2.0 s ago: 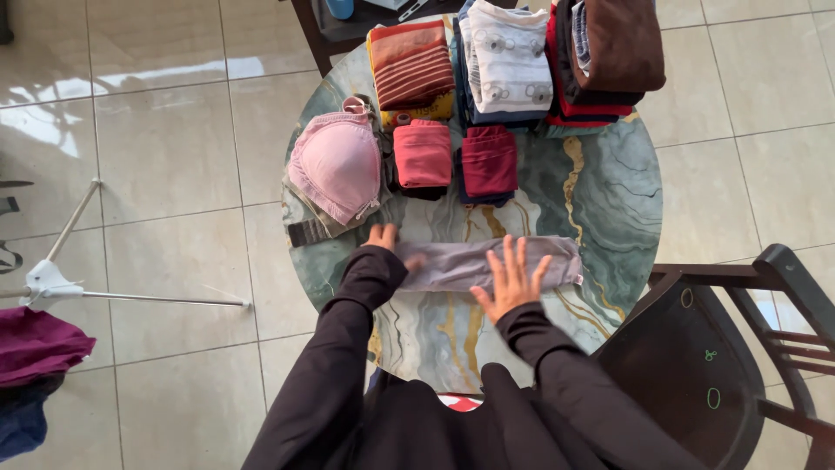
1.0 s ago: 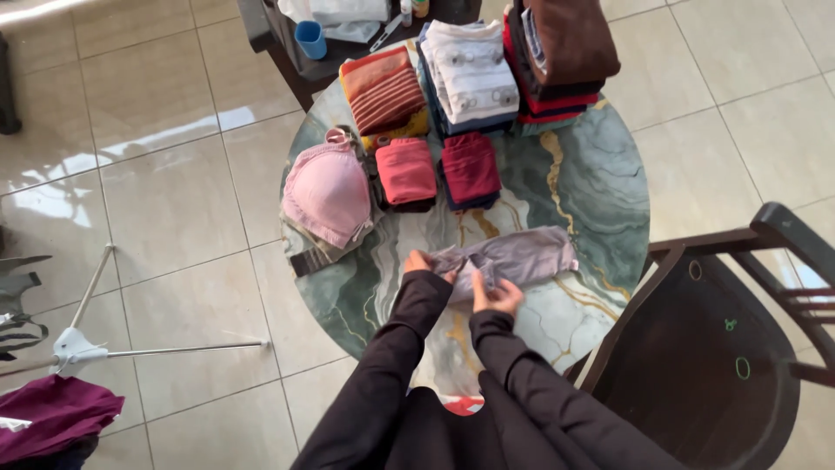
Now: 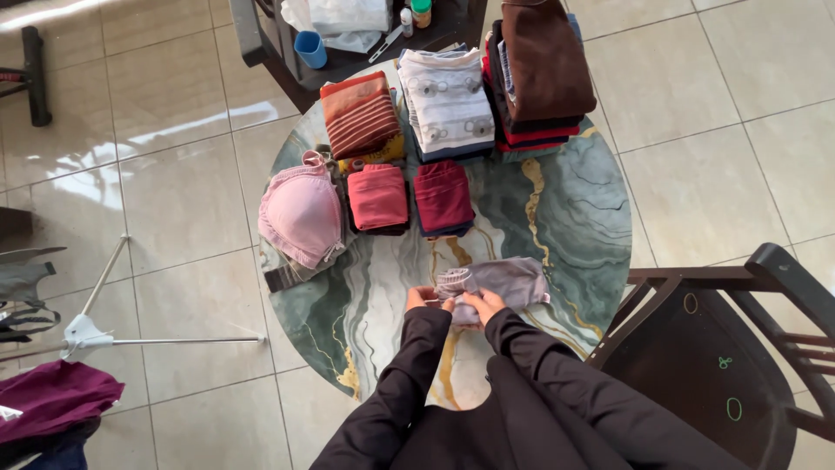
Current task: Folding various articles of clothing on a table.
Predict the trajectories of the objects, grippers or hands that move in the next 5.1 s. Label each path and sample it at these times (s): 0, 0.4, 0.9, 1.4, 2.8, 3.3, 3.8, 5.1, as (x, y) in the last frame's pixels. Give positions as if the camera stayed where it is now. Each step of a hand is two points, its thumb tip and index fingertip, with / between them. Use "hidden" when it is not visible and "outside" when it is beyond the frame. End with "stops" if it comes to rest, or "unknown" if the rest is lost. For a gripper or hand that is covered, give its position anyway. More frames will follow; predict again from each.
light gray underwear: (491, 286) (504, 274) (517, 271) (504, 281) (492, 217) hidden hidden hidden
magenta underwear: (55, 398) (55, 398) (55, 398) (55, 398) (55, 398) (55, 398) (55, 398) outside
left hand: (451, 300)/(430, 291) (477, 292)/(443, 279) (501, 299)/(485, 281) (506, 277)/(497, 263) (413, 316)/(400, 312) (239, 450)/(234, 448) outside outside
right hand: (466, 293)/(461, 289) (493, 286)/(509, 271) (495, 279)/(504, 265) (516, 279)/(506, 277) (490, 212)/(489, 184) (238, 451)/(242, 444) outside outside

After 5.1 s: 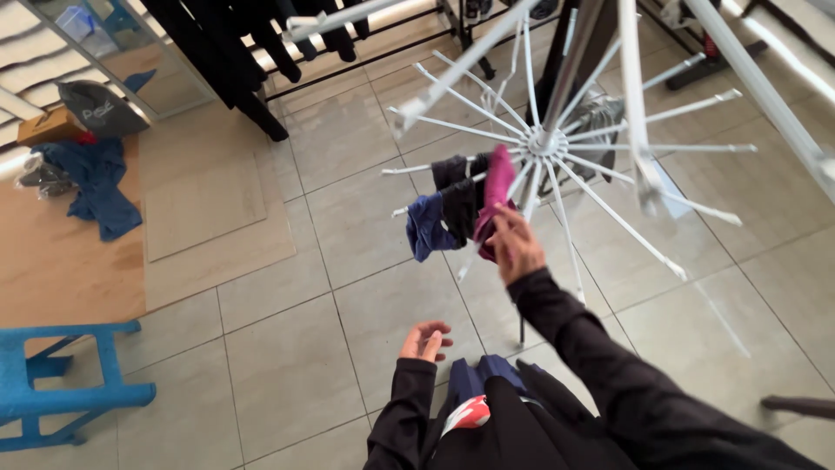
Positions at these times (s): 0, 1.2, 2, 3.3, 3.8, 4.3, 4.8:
magenta underwear: (494, 198) outside outside outside outside outside outside
left hand: (438, 334)/(438, 326) outside/(693, 465) outside outside outside outside outside
right hand: (499, 233)/(496, 219) outside outside outside outside outside outside

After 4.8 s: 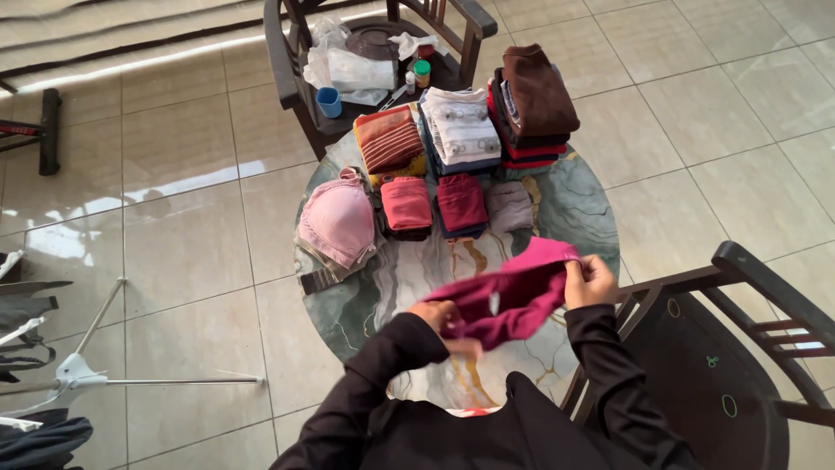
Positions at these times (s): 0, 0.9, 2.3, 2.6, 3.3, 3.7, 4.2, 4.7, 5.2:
magenta underwear: (502, 298) (506, 300) (512, 286) (514, 309) (477, 264) (480, 254) (472, 326) (471, 330) (464, 325)
left hand: (473, 343)/(451, 323) (445, 289)/(434, 275) (435, 328)/(438, 321) (455, 345)/(450, 333) (390, 295)/(387, 284) (370, 290)/(375, 283) (410, 369)/(413, 348) (408, 356)/(408, 341) (378, 348)/(375, 317)
right hand: (571, 255)/(574, 268) (580, 251)/(569, 251) (581, 226)/(594, 228) (571, 227)/(582, 228) (588, 232)/(563, 217) (601, 261)/(586, 260) (520, 350)/(527, 338) (530, 330)/(539, 325) (514, 377)/(530, 359)

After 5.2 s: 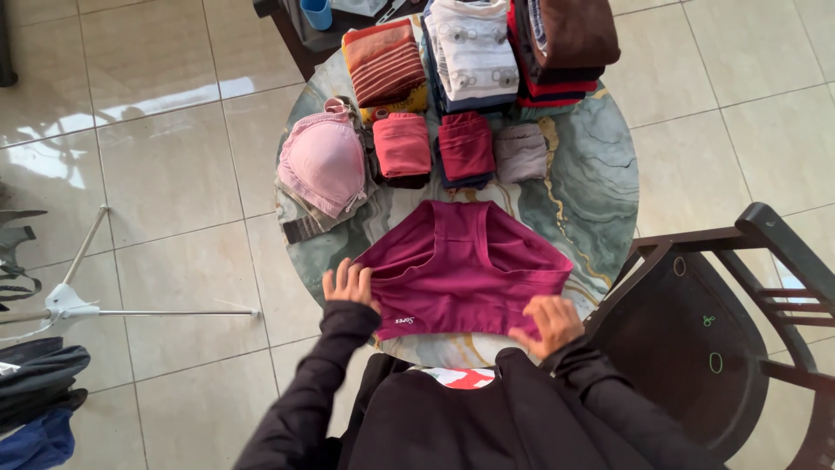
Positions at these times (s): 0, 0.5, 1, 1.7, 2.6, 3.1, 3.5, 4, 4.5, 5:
magenta underwear: (463, 275) (463, 269) (474, 232) (470, 253) (469, 270) (462, 270) (460, 265) (462, 256) (465, 260) (464, 271)
left hand: (373, 299)/(368, 268) (381, 320)/(384, 312) (346, 243)/(360, 236) (355, 223)/(339, 209) (416, 323)/(417, 313) (414, 297)/(406, 258) (437, 280)/(436, 232) (437, 221)/(428, 196) (434, 205)/(446, 196) (433, 262)/(441, 252)
right hand: (512, 328)/(530, 311) (548, 311)/(546, 300) (617, 226)/(633, 215) (628, 199)/(649, 193) (527, 327)/(530, 302) (496, 293)/(510, 262) (468, 260)/(462, 218) (479, 197)/(493, 182) (483, 202)/(492, 187) (497, 263)/(486, 252)

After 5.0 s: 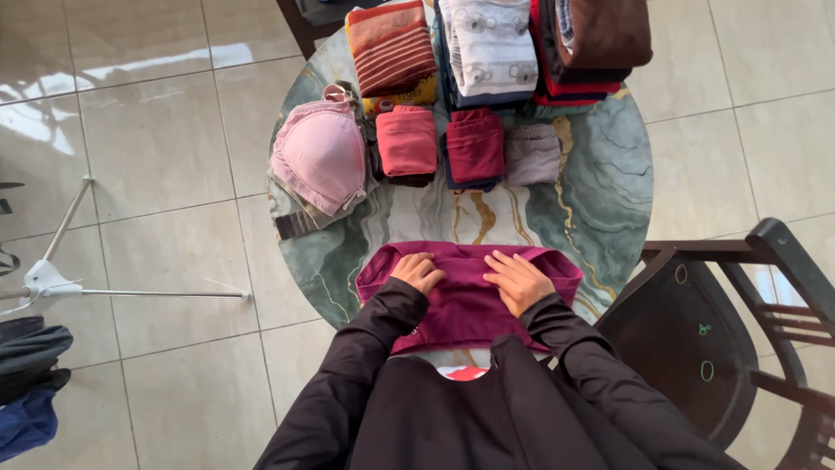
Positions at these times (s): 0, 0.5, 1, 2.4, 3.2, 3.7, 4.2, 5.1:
magenta underwear: (466, 295) (465, 299) (455, 293) (465, 315) (452, 301) (455, 301) (468, 294) (477, 279)
left hand: (434, 282)/(443, 273) (435, 263)/(430, 241) (400, 263)/(389, 248) (406, 348)/(404, 330) (380, 316)/(376, 311) (382, 339)/(370, 323) (413, 327)/(398, 306) (416, 312)/(404, 297)
right hand: (501, 289)/(490, 278) (491, 263)/(483, 251) (508, 252)/(509, 246) (524, 337)/(520, 330) (514, 275)/(547, 260) (385, 394)/(395, 342) (437, 320)/(435, 318) (430, 342)/(430, 302)

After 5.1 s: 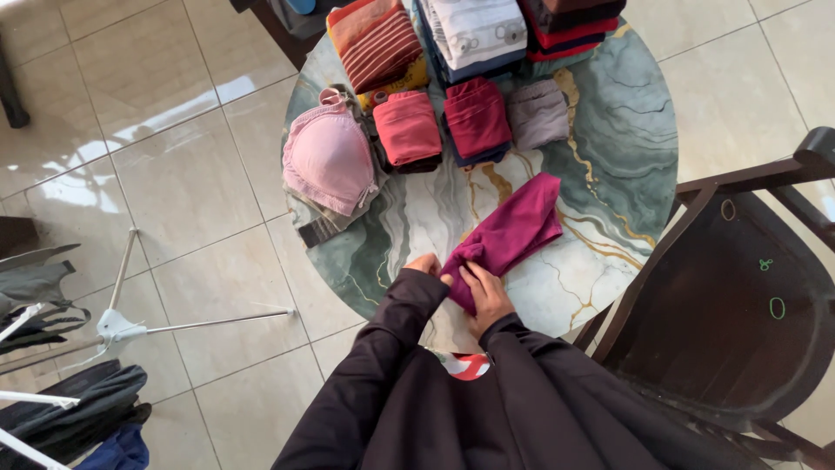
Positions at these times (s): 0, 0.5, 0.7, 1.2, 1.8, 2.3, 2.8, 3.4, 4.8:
magenta underwear: (505, 236) (519, 229) (527, 221) (535, 203) (554, 169) (583, 121) (547, 77) (547, 50) (513, 221)
left hand: (450, 279)/(436, 268) (488, 253)/(481, 220) (498, 243)/(487, 214) (497, 229)/(470, 205) (530, 189)/(503, 171) (561, 148)/(538, 148) (567, 136)/(555, 149) (538, 133)/(534, 110) (334, 338)/(298, 325)
right hand: (470, 307)/(462, 267) (505, 260)/(511, 252) (512, 259)/(541, 243) (489, 267)/(507, 217) (544, 187)/(563, 176) (586, 143)/(575, 158) (527, 102)/(531, 76) (539, 94)/(535, 51) (317, 353)/(292, 343)

